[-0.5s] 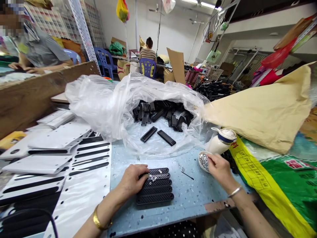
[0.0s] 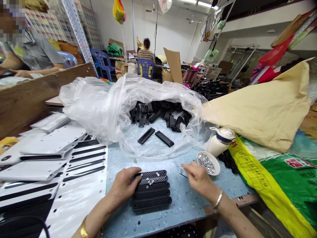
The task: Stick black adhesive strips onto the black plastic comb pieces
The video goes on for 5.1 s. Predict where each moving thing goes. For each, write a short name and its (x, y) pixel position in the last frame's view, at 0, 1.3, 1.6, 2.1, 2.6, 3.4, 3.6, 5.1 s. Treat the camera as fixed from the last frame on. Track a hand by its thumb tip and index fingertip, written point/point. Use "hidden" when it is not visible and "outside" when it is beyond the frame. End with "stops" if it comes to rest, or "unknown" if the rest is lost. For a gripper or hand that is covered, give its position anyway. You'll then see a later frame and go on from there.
left hand: (138, 175)/(143, 173) (134, 182)/(144, 176) (135, 181)/(144, 176) (135, 180)/(144, 176) (136, 180)/(144, 176) (136, 181)/(144, 176) (130, 185)/(141, 178) unknown
right hand: (189, 169)/(182, 166) (175, 180)/(164, 173) (179, 179)/(166, 172) (175, 179)/(165, 171) (169, 170)/(165, 167) (164, 170)/(165, 173) stops

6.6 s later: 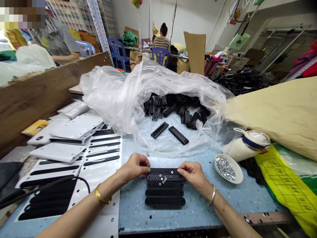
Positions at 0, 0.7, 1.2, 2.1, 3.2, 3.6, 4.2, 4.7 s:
small silver nut: hidden hidden hidden (157, 176) (150, 177) stops
left hand: (150, 171)/(150, 171) (152, 171)/(156, 172) (156, 176)/(156, 181) (145, 188)/(157, 177) (138, 183)/(152, 185) (138, 187)/(154, 180) (131, 184)/(153, 182) (134, 184)/(154, 181)
right hand: (177, 169)/(179, 174) (179, 168)/(175, 168) (175, 174)/(171, 176) (191, 188)/(178, 178) (192, 191)/(178, 179) (192, 190)/(179, 179) (188, 187)/(177, 178) (186, 185)/(177, 178)

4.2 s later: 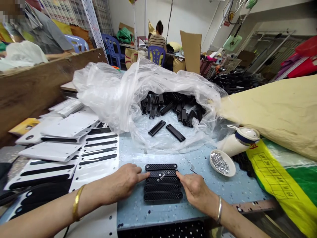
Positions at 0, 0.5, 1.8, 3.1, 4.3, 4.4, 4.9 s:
left hand: (128, 181)/(151, 178) (132, 180)/(152, 178) (134, 183)/(150, 178) (147, 174)/(147, 180) (149, 171)/(146, 179) (149, 171)/(148, 178) (136, 184)/(150, 173)

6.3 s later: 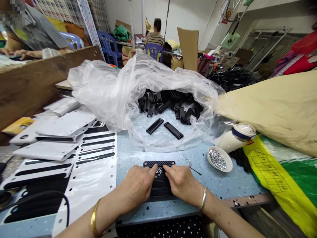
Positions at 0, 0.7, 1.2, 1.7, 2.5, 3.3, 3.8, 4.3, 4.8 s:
small silver nut: hidden hidden hidden (168, 177) (168, 176) (176, 175) stops
left hand: (148, 179)/(157, 168) (151, 173)/(154, 174) (149, 175)/(150, 178) (150, 177)/(152, 181) (140, 189)/(152, 179) stops

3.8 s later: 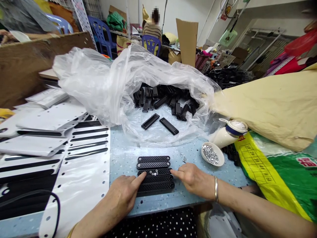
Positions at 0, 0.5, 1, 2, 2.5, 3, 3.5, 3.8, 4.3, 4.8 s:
small silver nut: (146, 173) (146, 173) (146, 173) (140, 175) stops
left hand: (134, 183)/(146, 174) (134, 184)/(146, 174) (134, 184)/(147, 173) (122, 191)/(140, 176) (119, 190)/(138, 177) (146, 174)/(147, 179) (142, 184)/(144, 185) (139, 192)/(147, 188) (134, 193)/(145, 183) (128, 197)/(145, 182)
right hand: (180, 176)/(171, 174) (177, 173)/(172, 177) (180, 175)/(170, 174) (180, 184)/(168, 174) (179, 181)/(170, 175) (158, 174)/(157, 178) (163, 177)/(160, 179) (161, 174)/(161, 181) (167, 180)/(161, 177) (171, 191)/(159, 179)

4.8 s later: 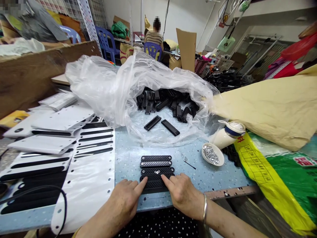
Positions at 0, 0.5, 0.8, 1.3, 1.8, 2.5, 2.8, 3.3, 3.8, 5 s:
small silver nut: (162, 176) (173, 176) stops
left hand: (132, 193)/(148, 179) (133, 193)/(150, 179) (133, 193)/(149, 179) (125, 195)/(143, 180) (141, 182)/(146, 182) (146, 186)/(145, 193) (143, 191)/(149, 184) (137, 197)/(149, 186) (136, 198)/(150, 185) (121, 204)/(144, 188)
right hand: (173, 188)/(161, 176) (183, 188)/(172, 177) (184, 191)/(171, 177) (184, 191)/(171, 178) (168, 174)/(165, 176) (168, 185)/(168, 191) (170, 187)/(166, 181) (183, 194)/(171, 184) (186, 197)/(172, 184) (185, 197)/(172, 185)

